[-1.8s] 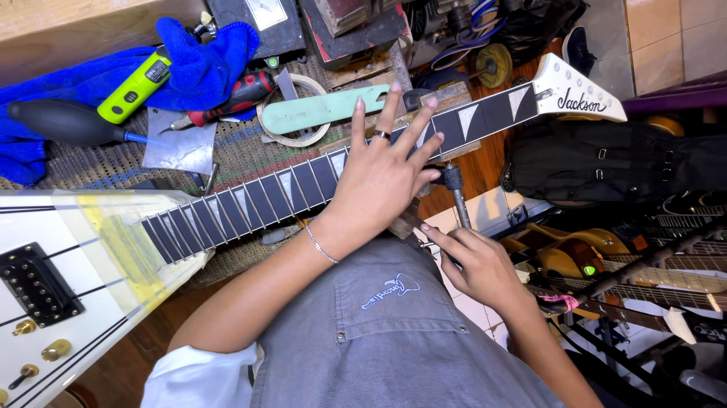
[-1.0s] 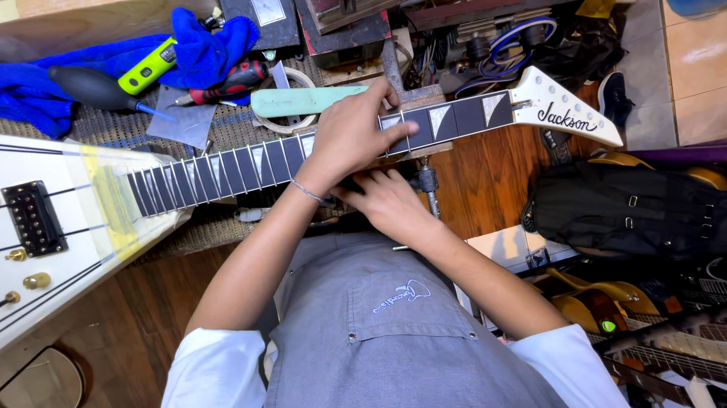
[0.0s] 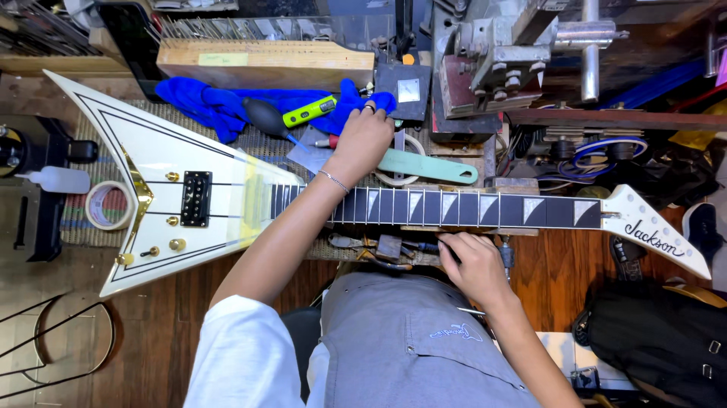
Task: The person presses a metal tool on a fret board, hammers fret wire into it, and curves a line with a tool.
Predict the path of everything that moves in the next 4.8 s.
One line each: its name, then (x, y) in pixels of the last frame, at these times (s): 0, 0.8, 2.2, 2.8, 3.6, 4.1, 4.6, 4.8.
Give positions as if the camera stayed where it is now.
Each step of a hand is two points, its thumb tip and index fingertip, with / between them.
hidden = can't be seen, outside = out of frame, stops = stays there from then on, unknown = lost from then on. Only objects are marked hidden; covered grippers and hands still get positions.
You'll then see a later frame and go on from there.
red and black handled fret slot tool: (335, 142) (496, 176) (554, 253) (543, 228) (545, 251) (546, 266) (539, 269) (540, 263)
left hand: (385, 129)/(387, 127) (495, 171)/(511, 147) (511, 180)/(514, 182) (591, 290)/(571, 287) (601, 293)/(566, 292) (503, 173)/(501, 167) (495, 171)/(485, 181) (494, 173)/(485, 184)
right hand: (439, 245)/(438, 239) (462, 218)/(476, 207) (529, 218)/(533, 205) (517, 224)/(530, 203) (518, 220)/(523, 239) (516, 220)/(523, 241) (511, 224)/(516, 245) (513, 218)/(521, 235)

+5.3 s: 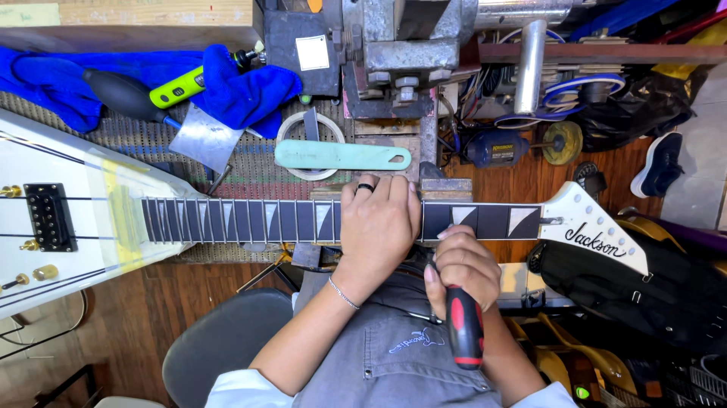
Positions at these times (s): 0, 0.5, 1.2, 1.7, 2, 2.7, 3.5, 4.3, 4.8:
red and black handled fret slot tool: (462, 321) (440, 320) (508, 274) (489, 183) (609, 239) (498, 321) (471, 312) (450, 315) (456, 342)
left hand: (412, 183)/(401, 196) (408, 187)/(400, 195) (408, 193)/(399, 199) (406, 192)/(398, 200) (416, 198)/(408, 195) (433, 235)/(435, 214) (423, 216)/(429, 203) (417, 203)/(410, 204) (419, 209)/(408, 212)
right hand: (429, 263)/(444, 280) (416, 263)/(423, 282) (443, 249)/(464, 269) (433, 201)/(449, 215) (512, 217)/(526, 240) (461, 269)/(466, 257) (446, 261)/(446, 249) (429, 262)/(430, 270) (433, 288)/(436, 293)

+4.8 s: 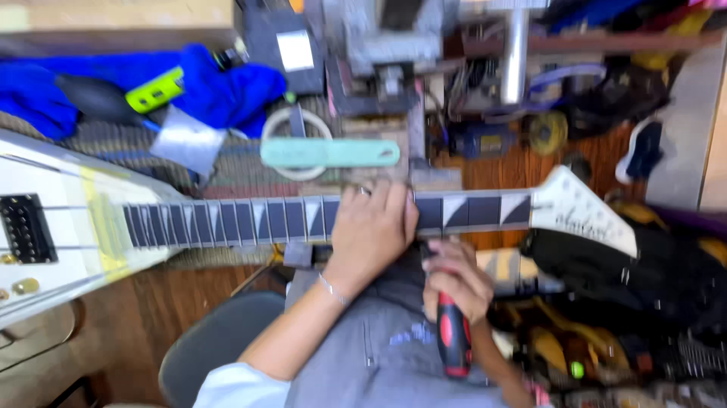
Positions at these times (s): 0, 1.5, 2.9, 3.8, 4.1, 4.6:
red and black handled fret slot tool: (453, 331) (490, 180) (471, 338) (459, 279) (456, 274) (452, 299)
left hand: (410, 201)/(399, 204) (409, 201)/(401, 199) (443, 280)/(433, 275) (441, 232)/(443, 187) (438, 234)/(443, 188) (443, 237)/(438, 196)
right hand: (428, 279)/(431, 284) (440, 211)/(432, 218) (457, 363)/(452, 304) (447, 278)/(460, 240) (447, 278)/(456, 240) (444, 317)/(461, 273)

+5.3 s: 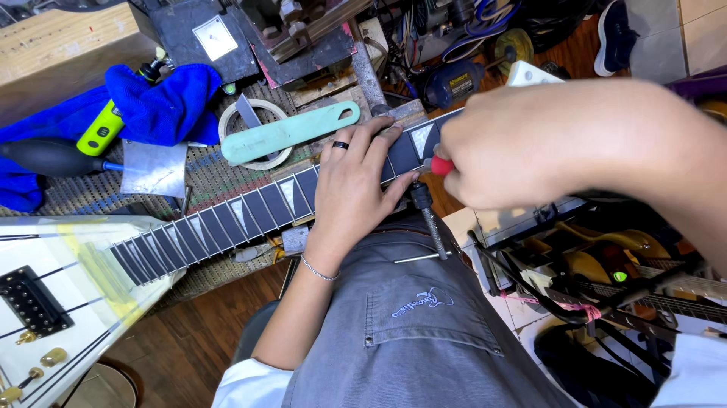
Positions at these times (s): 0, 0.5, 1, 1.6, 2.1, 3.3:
red and black handled fret slot tool: (444, 167) (537, 144) (553, 192) (540, 214) (602, 77) (406, 56)
left hand: (415, 173)/(398, 131) (428, 174)/(398, 133) (401, 130)/(395, 124) (431, 184)/(436, 181) (417, 181)/(426, 179) (409, 150)/(397, 129)
right hand: (456, 176)/(512, 181) (542, 162)/(494, 106) (582, 201)/(545, 164) (585, 179)/(502, 204) (553, 87)/(553, 77) (392, 69)/(389, 69)

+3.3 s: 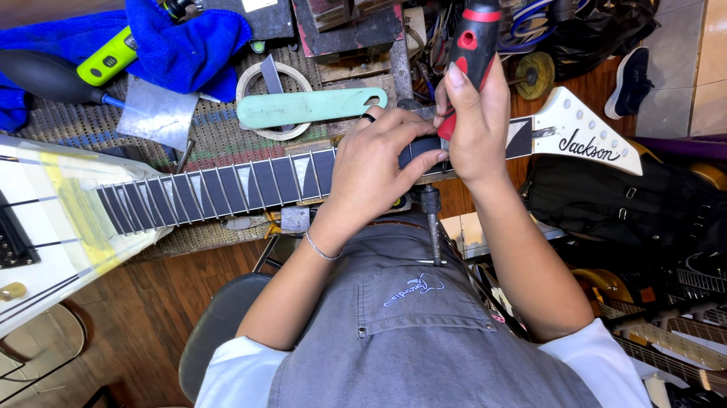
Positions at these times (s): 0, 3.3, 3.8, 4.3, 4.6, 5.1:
red and black handled fret slot tool: (470, 59) hidden (460, 54) (502, 112) (503, 129) (491, 206)
left hand: (443, 155)/(434, 131) (441, 125)/(424, 120) (437, 133)/(416, 133) (427, 122)/(409, 141) (426, 118)/(409, 139) (425, 114)/(399, 141)

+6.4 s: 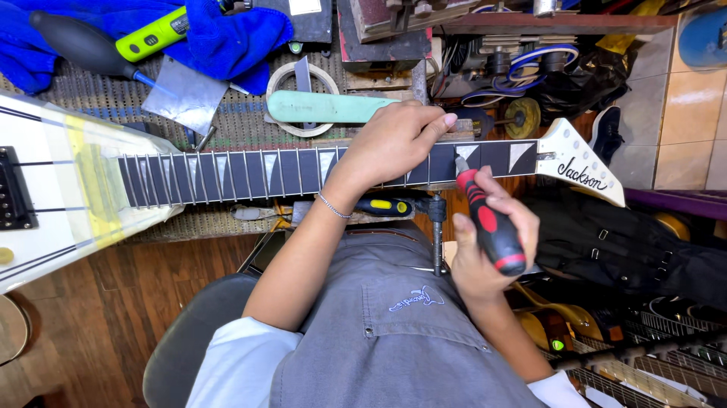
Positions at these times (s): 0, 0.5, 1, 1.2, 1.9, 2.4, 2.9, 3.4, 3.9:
red and black handled fret slot tool: (488, 221) (492, 227) (529, 240) (597, 233) (621, 251) (627, 246) (644, 238) (700, 248) outside
left hand: (449, 118)/(441, 143) (450, 120)/(443, 141) (454, 127)/(453, 134) (467, 147)/(455, 133) (459, 168)/(464, 131) (448, 194)/(457, 172) (461, 175)/(453, 171) (455, 166)/(458, 148) (446, 164)/(455, 155)
right hand: (459, 210)/(494, 202) (461, 227)/(496, 217) (481, 256)/(532, 247) (558, 251)/(604, 236) (621, 262)/(630, 240) (629, 257)/(629, 233) (649, 248)/(643, 223) (708, 260)/(698, 234) outside/(707, 211)

